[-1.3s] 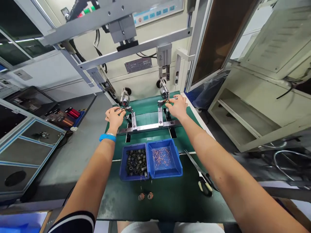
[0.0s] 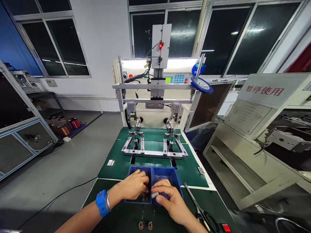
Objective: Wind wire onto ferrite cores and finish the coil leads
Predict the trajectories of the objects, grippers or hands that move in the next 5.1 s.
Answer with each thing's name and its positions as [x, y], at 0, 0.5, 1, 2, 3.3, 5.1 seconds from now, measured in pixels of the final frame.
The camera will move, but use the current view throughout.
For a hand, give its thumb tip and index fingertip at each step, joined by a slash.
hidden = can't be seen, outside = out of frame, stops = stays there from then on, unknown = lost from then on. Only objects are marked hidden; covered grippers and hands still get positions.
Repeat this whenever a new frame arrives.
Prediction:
copper-wound coil with wire leads: [150, 226] [150, 226] [150, 226] [150, 226] [150, 226] outside
grey ferrite core: [155, 195] [164, 186] [172, 172] [172, 136] [170, 131] [170, 131]
grey ferrite core: hidden [130, 131] [134, 132] [136, 132] [138, 129] [138, 129]
left hand: [146, 192]/[145, 196] [134, 130]/[134, 132] [136, 131]/[135, 132] [137, 134]/[136, 133] [85, 208]/[83, 204] unknown
right hand: [155, 197]/[150, 194] [164, 185]/[158, 184] [172, 166]/[167, 164] [170, 136]/[172, 137] unknown

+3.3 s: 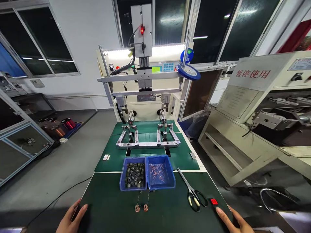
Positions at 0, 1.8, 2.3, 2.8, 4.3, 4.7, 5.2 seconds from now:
copper-wound coil with wire leads: [146, 208] [152, 231] [120, 211] [142, 215] [144, 222] [146, 230] [144, 227]

